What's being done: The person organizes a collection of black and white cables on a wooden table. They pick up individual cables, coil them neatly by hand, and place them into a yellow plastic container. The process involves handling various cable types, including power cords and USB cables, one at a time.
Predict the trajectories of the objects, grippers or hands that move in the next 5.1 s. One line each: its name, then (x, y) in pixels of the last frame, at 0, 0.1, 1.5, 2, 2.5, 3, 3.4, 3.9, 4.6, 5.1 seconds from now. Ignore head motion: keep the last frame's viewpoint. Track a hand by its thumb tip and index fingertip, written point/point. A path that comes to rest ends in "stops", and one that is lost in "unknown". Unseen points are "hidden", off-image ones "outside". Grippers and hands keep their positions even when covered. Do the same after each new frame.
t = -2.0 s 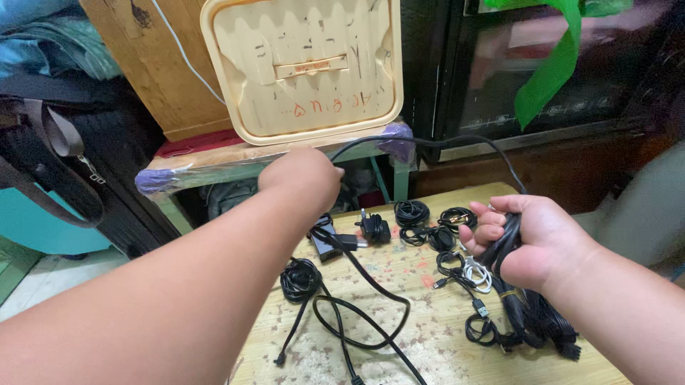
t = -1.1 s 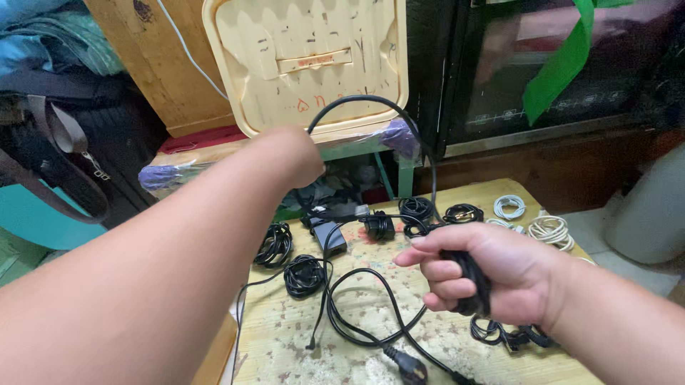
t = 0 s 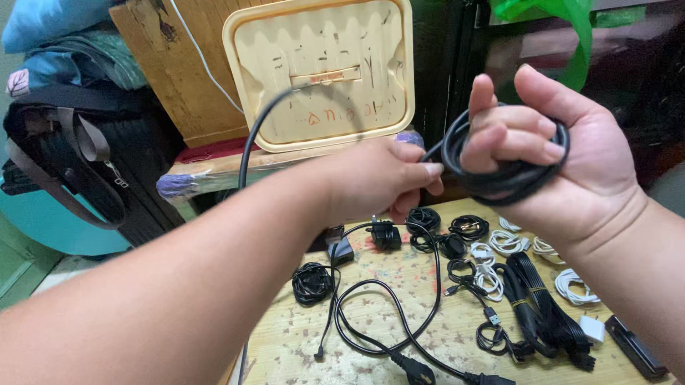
thick black HDMI cable: (503, 160) (510, 152) (507, 182) (465, 197) (456, 246) (459, 280) (463, 281) (461, 272) (464, 260) (455, 255)
left hand: (442, 174)/(435, 198) (444, 186)/(437, 210) (433, 278)/(421, 288) (455, 327)/(425, 328) (406, 227)/(424, 235) (434, 221)/(426, 241) (431, 202)/(436, 227) (433, 189)/(436, 219) (432, 175)/(441, 201) (423, 169)/(429, 200)
right hand: (528, 70)/(497, 84) (534, 67)/(504, 74) (494, 114)/(466, 138) (412, 213)/(431, 207) (425, 224)/(445, 284) (429, 226)/(429, 303) (421, 227)/(414, 297) (435, 192)/(432, 263) (438, 183)/(429, 236) (435, 181)/(411, 235)

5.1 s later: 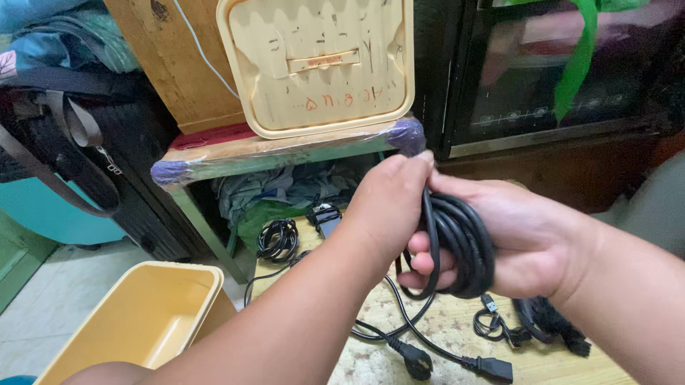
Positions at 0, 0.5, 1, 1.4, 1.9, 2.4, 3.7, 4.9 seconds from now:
thick black HDMI cable: (456, 244) (420, 244) (432, 225) (432, 205) (438, 203) (450, 227) (440, 230) (427, 240)
left hand: (425, 156)/(431, 188) (390, 169)/(383, 187) (433, 194)/(423, 212) (415, 200)/(418, 196) (414, 166)/(413, 142) (423, 236)/(443, 200) (399, 156)/(384, 176) (378, 142)/(382, 169)
right hand: (437, 168)/(412, 223) (399, 209)/(397, 226) (451, 196)/(437, 202) (444, 182)/(434, 186) (448, 181)/(435, 184) (459, 208)/(447, 206) (446, 193)/(415, 206) (394, 212)/(399, 193)

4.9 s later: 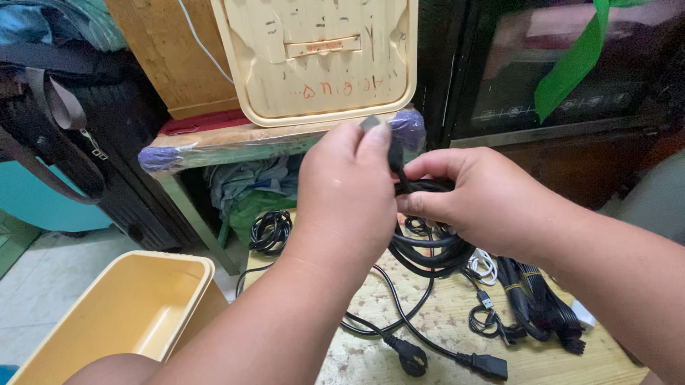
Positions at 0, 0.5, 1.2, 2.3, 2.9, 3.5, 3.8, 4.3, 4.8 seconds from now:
thick black HDMI cable: (428, 235) (434, 243) (416, 275) (450, 224) (434, 208) (420, 199) (425, 192) (408, 204) (378, 258)
left hand: (379, 129)/(383, 158) (391, 141)/(410, 180) (380, 169)/(399, 196) (373, 241)/(383, 237) (410, 174)/(426, 207) (407, 190)/(406, 189) (412, 186)/(406, 173) (395, 195)/(395, 193) (363, 226)/(364, 245)
right hand: (393, 205)/(399, 185) (413, 230)/(412, 212) (401, 271)/(397, 260) (441, 184)/(436, 188) (426, 152)/(418, 172) (408, 154)/(404, 167) (417, 145)/(411, 154) (415, 154)/(389, 174) (377, 215)/(365, 229)

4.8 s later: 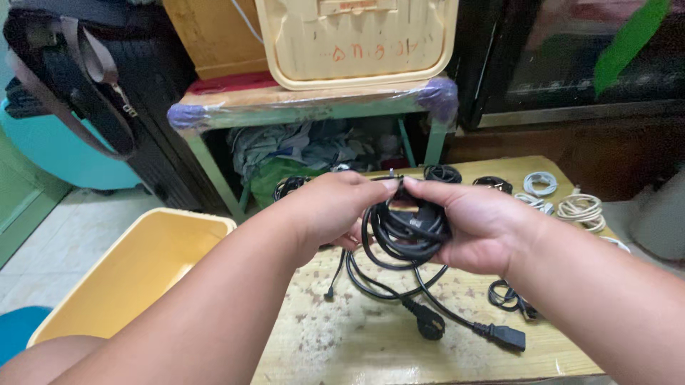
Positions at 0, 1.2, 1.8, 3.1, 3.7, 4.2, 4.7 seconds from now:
thick black HDMI cable: (405, 225) (306, 267) stops
thin flat black cable: hidden (282, 223) (306, 210) (287, 218) (261, 217) (202, 292) (194, 292)
left hand: (395, 188)/(393, 209) (271, 248)/(274, 237) (299, 213)/(295, 191) (272, 243)/(275, 231) (245, 219)/(256, 216) (356, 209)/(365, 199) (345, 206)/(354, 199)
right hand: (408, 179)/(394, 194) (414, 248)/(414, 257) (388, 226)/(388, 236) (358, 258)/(359, 269) (369, 246)/(372, 252) (349, 241)/(351, 196) (349, 186)/(350, 184)

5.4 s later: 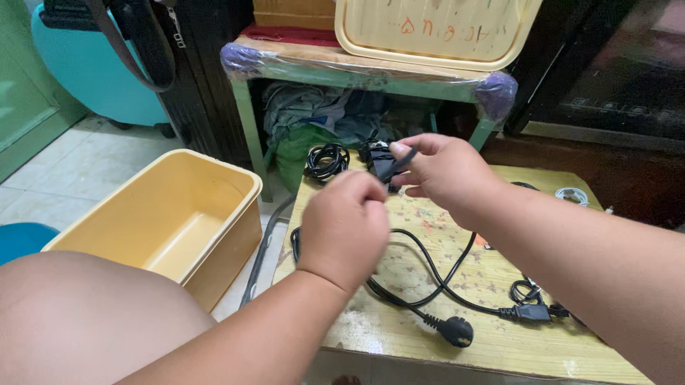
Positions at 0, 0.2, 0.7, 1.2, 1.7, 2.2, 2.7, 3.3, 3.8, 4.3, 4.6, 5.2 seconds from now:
thin flat black cable: (398, 166) (382, 152) (383, 116) (460, 88) (549, 145) (560, 170) (614, 212) (655, 252) (617, 296) (580, 268) (652, 296) (629, 294)
banded bundle of black ribbon cables: (587, 319) (587, 319) (587, 319) (587, 319) (587, 319) (587, 319) (587, 319) (587, 319) (587, 319) (587, 319) (587, 319) (575, 280)
left hand: (371, 198)/(381, 200) (343, 184)/(351, 184) (322, 150)/(317, 151) (389, 138)/(391, 125) (456, 181)/(458, 192) (491, 182)/(482, 180) (667, 226)/(638, 197) (639, 240)/(644, 282) (606, 303)/(606, 334) (572, 308)/(559, 325) (591, 289)/(568, 292) (577, 298)/(564, 308)
right hand: (391, 149)/(389, 153) (390, 140)/(395, 153) (425, 125)/(397, 164) (475, 92)/(425, 109) (581, 63)/(572, 98) (647, 82)/(588, 124) (653, 140)/(625, 176) outside (677, 207)/outside (570, 254)/(558, 266) (637, 274)/(632, 282) (622, 281)/(610, 291)

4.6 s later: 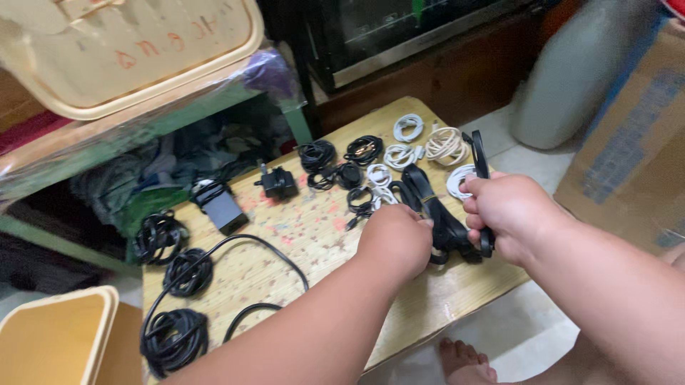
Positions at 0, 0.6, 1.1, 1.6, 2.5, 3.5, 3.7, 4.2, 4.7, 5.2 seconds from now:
thin flat black cable: (483, 195) (471, 199) (451, 174) (401, 214) (366, 217) (372, 199) (358, 215) (349, 223) (349, 237) (353, 233)
banded bundle of black ribbon cables: (433, 212) (433, 206) (425, 237) outside hidden outside outside hidden outside outside
left hand: (432, 224)/(422, 233) (438, 228)/(434, 243) (436, 251)/(420, 259) (370, 261)/(372, 255) (352, 269)/(339, 260) (326, 230)/(336, 247) (248, 204)/(258, 211) (241, 193)/(254, 207) (272, 231)/(251, 245) (287, 292)/(286, 292)
right hand: (464, 181)/(464, 191) (461, 191)/(458, 205) (414, 208)/(410, 211) (353, 289)/(352, 284) (357, 284)/(348, 277) (369, 253)/(360, 247) (374, 275)/(362, 264) (388, 290)/(370, 278) (393, 312)/(383, 282) (381, 297)/(389, 278)

